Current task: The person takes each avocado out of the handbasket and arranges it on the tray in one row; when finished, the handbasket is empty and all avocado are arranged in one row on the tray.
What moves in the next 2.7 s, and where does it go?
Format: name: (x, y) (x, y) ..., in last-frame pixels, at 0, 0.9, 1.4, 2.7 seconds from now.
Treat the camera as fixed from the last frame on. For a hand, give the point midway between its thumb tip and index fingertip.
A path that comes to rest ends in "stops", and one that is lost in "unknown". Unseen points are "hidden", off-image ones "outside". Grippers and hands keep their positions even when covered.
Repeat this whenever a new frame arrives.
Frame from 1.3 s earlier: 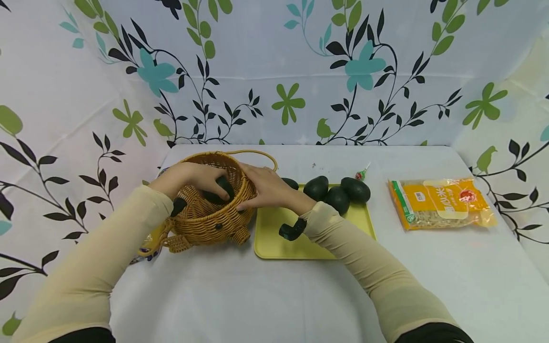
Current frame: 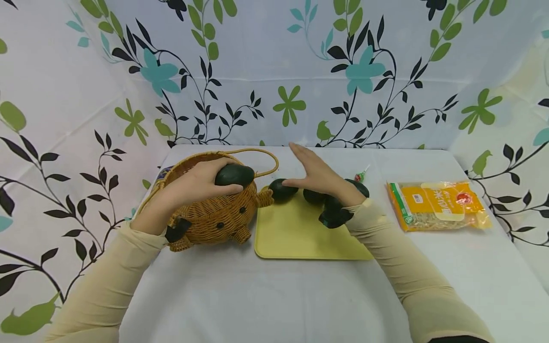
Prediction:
dark green avocado: (234, 176) (285, 191) (284, 176) (278, 183)
left hand: (237, 177) (283, 189) (280, 179) (273, 184)
right hand: (282, 163) (324, 164) (325, 166) (324, 170)

